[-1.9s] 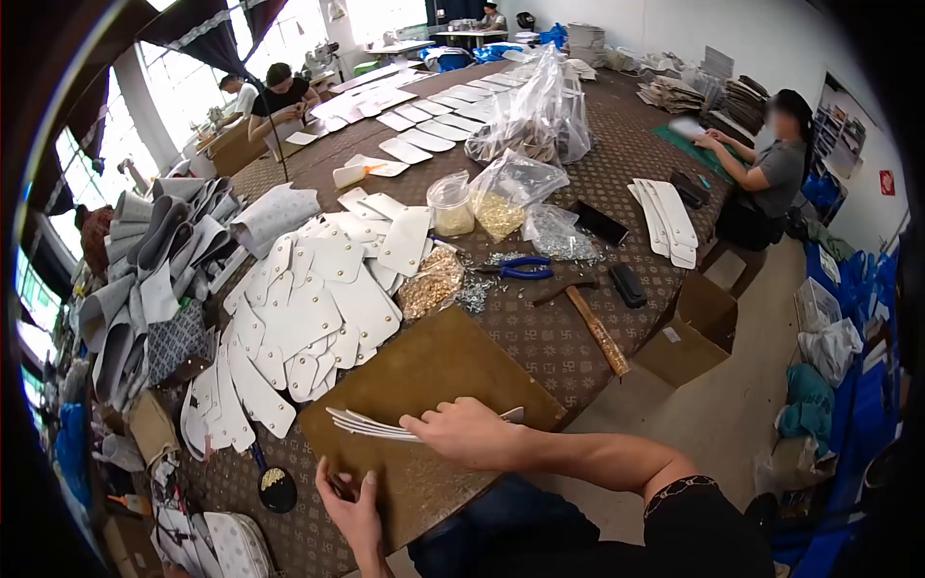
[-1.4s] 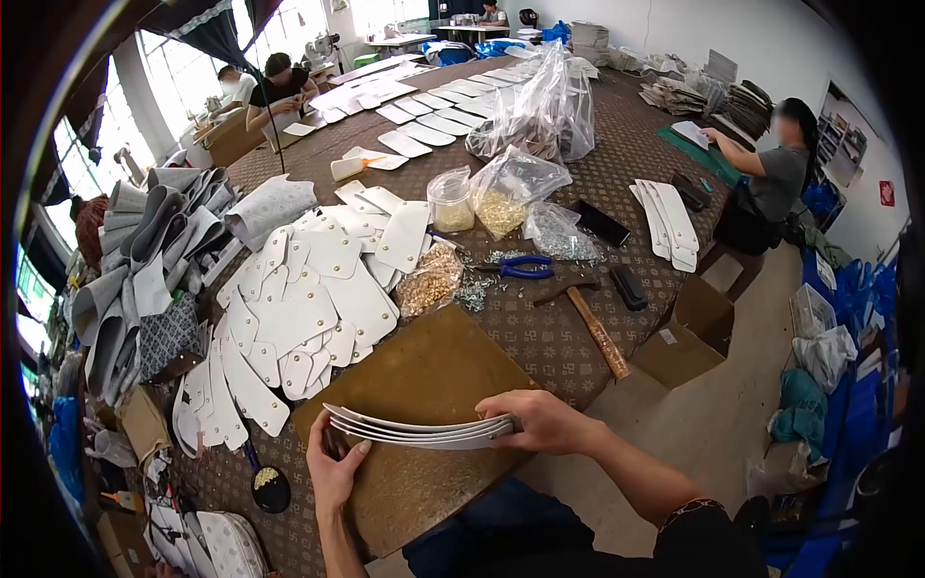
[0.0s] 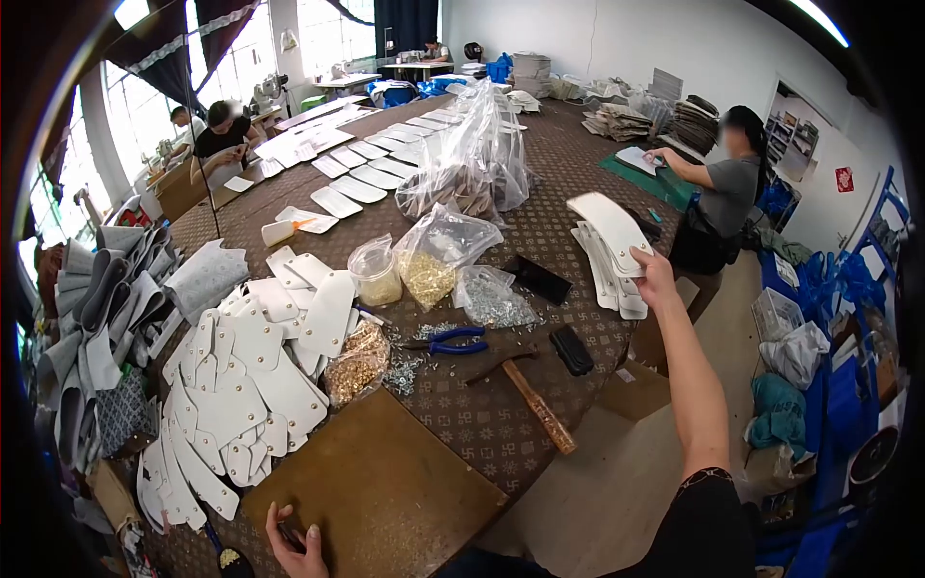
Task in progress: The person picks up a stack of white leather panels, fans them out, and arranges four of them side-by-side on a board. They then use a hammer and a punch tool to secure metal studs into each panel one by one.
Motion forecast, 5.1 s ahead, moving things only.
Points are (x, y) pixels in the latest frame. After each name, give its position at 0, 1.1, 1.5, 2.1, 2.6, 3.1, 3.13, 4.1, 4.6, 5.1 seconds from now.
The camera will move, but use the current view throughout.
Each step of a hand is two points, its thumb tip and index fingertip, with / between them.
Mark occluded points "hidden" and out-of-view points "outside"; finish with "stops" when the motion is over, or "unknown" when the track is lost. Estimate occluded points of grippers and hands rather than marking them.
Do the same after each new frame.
stack of white leather panels: (613, 234) (585, 261) (578, 259) (578, 256) (620, 246) (410, 368) (386, 395) (351, 530) (371, 535) (362, 521)
fanned stack of white leather panels: (610, 280) (610, 280) (607, 265) (606, 261) hidden hidden hidden hidden hidden hidden
small metal punch tool: (293, 536) (296, 534) (296, 535) (300, 532) (299, 533) (278, 553) (274, 556) hidden hidden hidden
left hand: (312, 522)/(274, 502) (314, 522)/(278, 501) (318, 522)/(280, 499) (321, 524)/(287, 499) (317, 529)/(284, 505) (293, 546)/(262, 526) (293, 549)/(258, 527) (348, 569)/(265, 505) (354, 575)/(270, 507) (344, 571)/(273, 510)
right hand: (632, 248)/(627, 240) (597, 265)/(618, 273) (586, 267)/(606, 265) (586, 265)/(606, 262) (633, 241)/(623, 248) (488, 413)/(458, 319) (467, 440)/(435, 349) (448, 516)/(381, 483) (443, 530)/(402, 462) (439, 513)/(402, 467)

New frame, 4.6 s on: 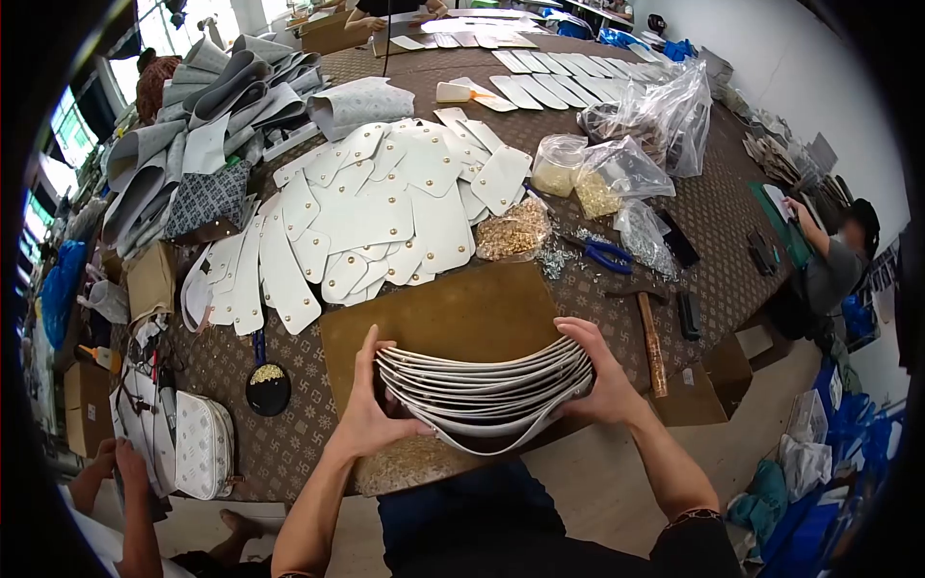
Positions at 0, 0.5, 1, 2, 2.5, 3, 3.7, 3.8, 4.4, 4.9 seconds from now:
stack of white leather panels: (484, 393) (480, 375) (471, 371) (467, 367) (466, 364) (496, 350) (530, 332) (681, 240) (733, 233) (730, 245)
small metal punch tool: hidden hidden hidden hidden hidden hidden (416, 356) (423, 361) (449, 368) hidden
left hand: (435, 432)/(375, 329) (425, 425)/(376, 333) (438, 420)/(437, 347) (429, 414)/(379, 329) (408, 388)/(379, 351) (449, 408)/(388, 320) (459, 376)/(398, 299) (466, 370)/(404, 302) (473, 372)/(450, 328) (475, 370)/(449, 326)
right hand: (552, 414)/(560, 327) (551, 397)/(553, 334) (555, 397)/(545, 330) (482, 412)/(469, 339) (475, 399)/(461, 328) (477, 387)/(457, 323) (562, 359)/(550, 308) (644, 288)/(643, 235) (732, 236)/(725, 246) (733, 229)/(730, 229)

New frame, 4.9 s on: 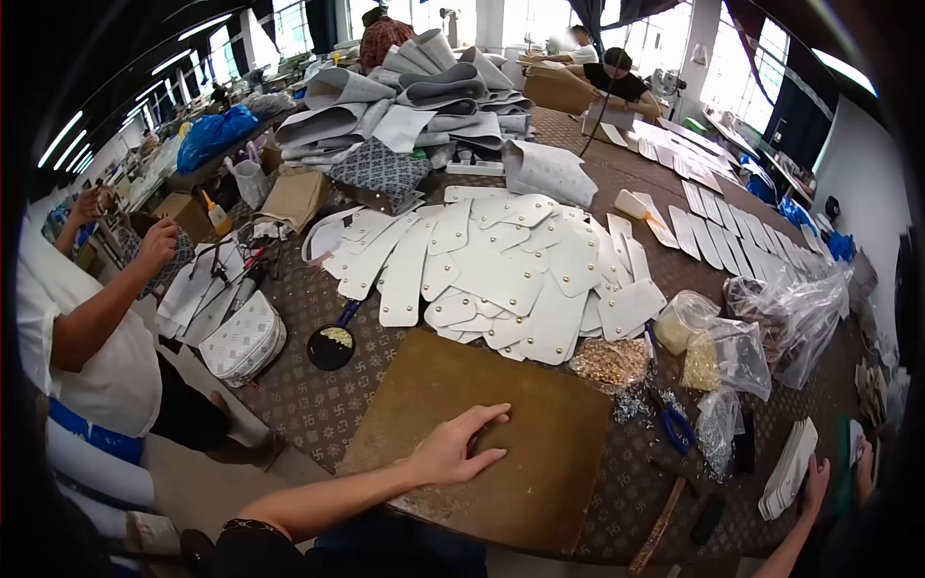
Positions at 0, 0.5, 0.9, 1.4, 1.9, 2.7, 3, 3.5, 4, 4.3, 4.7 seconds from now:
white studded leather panel: (403, 275) (403, 275) (403, 275) (393, 271) (374, 397) (404, 418) (407, 413) (405, 413) (410, 410) stops
white studded leather panel: hidden hidden hidden (457, 290) (457, 370) (476, 441) (456, 438) (464, 431) stops
white studded leather panel: hidden hidden hidden hidden (494, 466) (488, 527) (466, 534) (501, 529) (546, 484) (540, 488) (509, 485)
left hand: (500, 453)/(506, 405) (428, 342)/(410, 312) (409, 302)/(388, 287) (379, 293)/(380, 295) (351, 424)/(362, 417) (371, 451)/(376, 414) (372, 446)/(378, 409) stops
right hand: (800, 456)/(798, 454) (553, 362)/(572, 328) (433, 278)/(468, 244) (438, 280)/(450, 269) (469, 426)/(491, 422) (477, 523)/(518, 487) (449, 518)/(483, 483) (498, 509)/(519, 479) (559, 455)/(585, 440) (498, 461)/(536, 433) (455, 456)/(494, 432)

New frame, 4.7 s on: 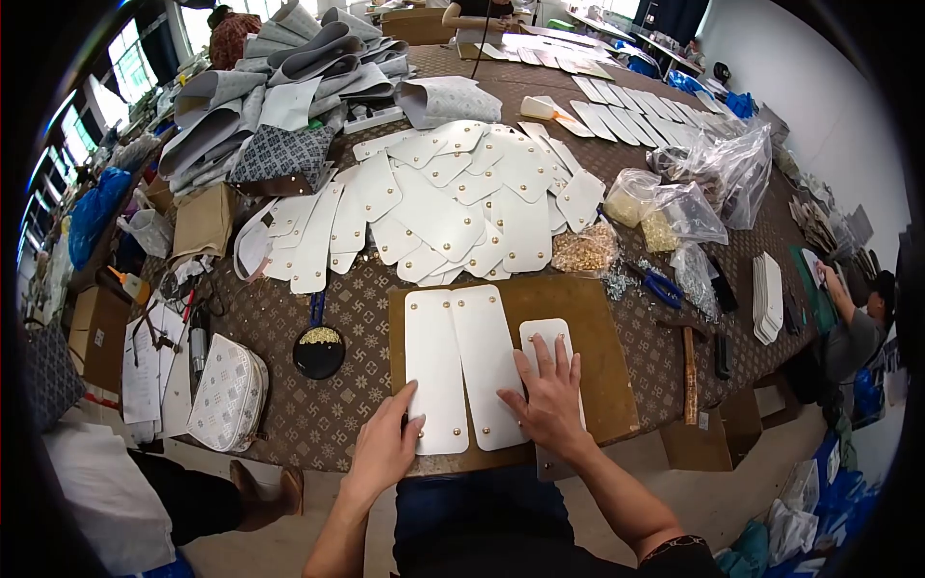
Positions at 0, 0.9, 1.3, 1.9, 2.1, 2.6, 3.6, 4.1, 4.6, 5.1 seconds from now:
white studded leather panel: (555, 396) (546, 392) (534, 363) (537, 364) (537, 364) (537, 364) (537, 364) (537, 364) (533, 364) (540, 358)
white studded leather panel: hidden hidden hidden (523, 209) (523, 210) (526, 214) (600, 334) (596, 360) stops
right hand: (500, 393)/(521, 353) (555, 464)/(535, 432) (537, 446)/(530, 398) (503, 201)/(537, 163) (508, 197)/(544, 165) (507, 208)/(543, 184) (614, 358)/(612, 347) (602, 401)/(624, 371) (524, 427)/(540, 389) (526, 432)/(537, 398)

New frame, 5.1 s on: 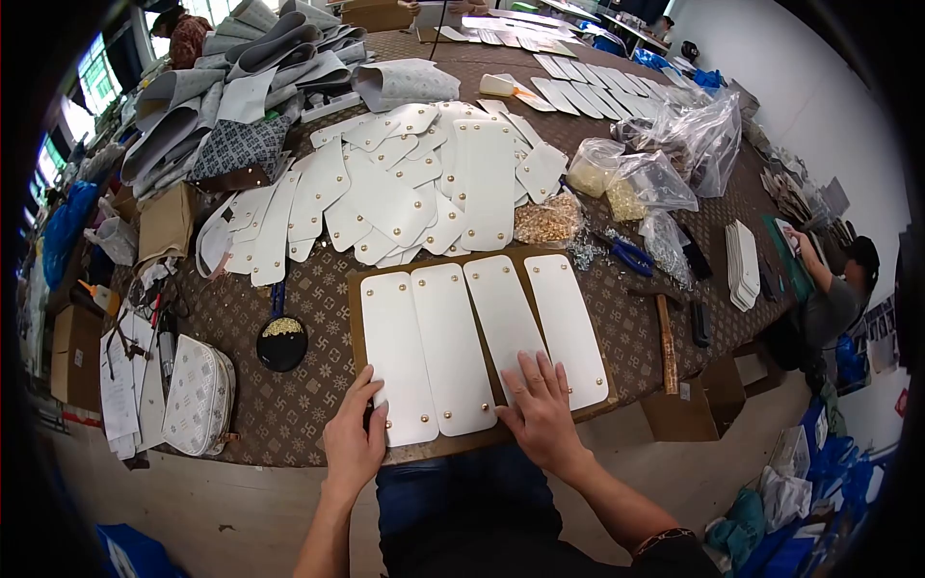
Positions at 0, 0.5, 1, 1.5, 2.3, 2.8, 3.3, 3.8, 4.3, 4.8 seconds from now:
wooden-handled claw hammer: (666, 337) (666, 337) (666, 330) (668, 316) (528, 343) (522, 345) (522, 345) (508, 343) stops
small metal punch tool: hidden hidden hidden (314, 409) (347, 394) (348, 392) (344, 392) (340, 390) stops
left hand: (381, 407)/(378, 386) (340, 537)/(318, 516) (368, 515)/(356, 461) (327, 413)/(311, 359) (370, 390)/(368, 367) (371, 386)/(370, 363) (365, 385)/(366, 364) (357, 378)/(357, 361) (355, 373)/(356, 358) (350, 374)/(351, 358)
right hand: (498, 411)/(507, 375) (512, 408)/(522, 374) (659, 347)/(678, 335) (664, 332)/(670, 321) (511, 376)/(514, 365) (507, 379)/(509, 364) stops

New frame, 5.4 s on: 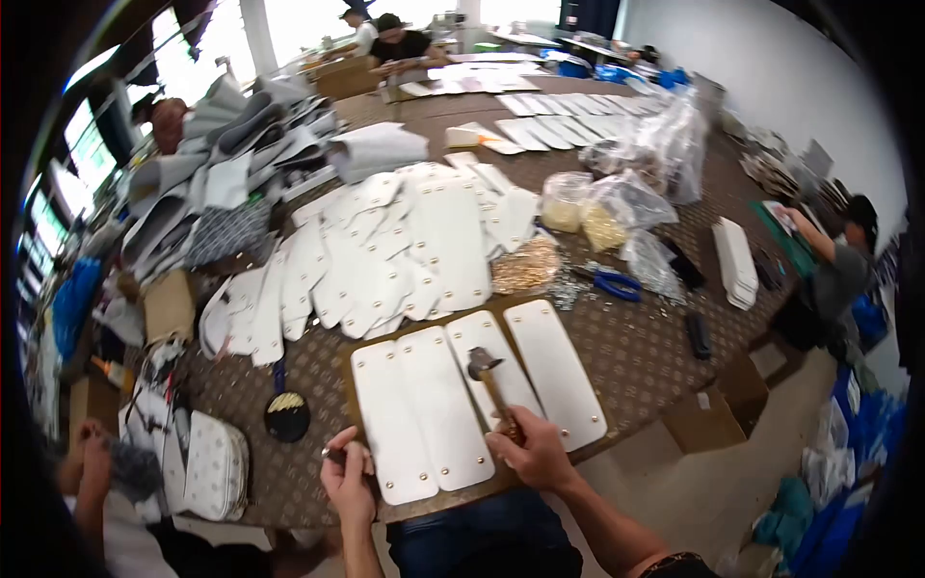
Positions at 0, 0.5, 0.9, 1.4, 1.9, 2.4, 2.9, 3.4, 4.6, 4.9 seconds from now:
wooden-handled claw hammer: (497, 397) (507, 395) (453, 395) (443, 402) (427, 407) (428, 413) (426, 412) (424, 404) (441, 356) (389, 324)
small metal punch tool: (337, 457) (337, 457) (341, 456) (310, 352) (348, 356) (353, 362) (332, 342) (345, 347) (376, 336) (380, 340)
left hand: (355, 447)/(353, 432) (355, 447)/(357, 431) (356, 447)/(360, 432) (328, 356)/(323, 334) (357, 356)/(357, 347) (360, 367)/(354, 363) (340, 350)/(338, 336) (353, 355)/(353, 344) (382, 346)/(385, 339) (385, 349)/(388, 344)
right hand: (491, 439)/(495, 423) (498, 435)/(498, 417) (446, 442)/(443, 425) (438, 443)/(437, 425) (418, 456)/(417, 438) (423, 457)/(423, 441) (423, 454)/(421, 440) (421, 446)/(422, 437) (439, 394)/(444, 404) (394, 360)/(408, 352)

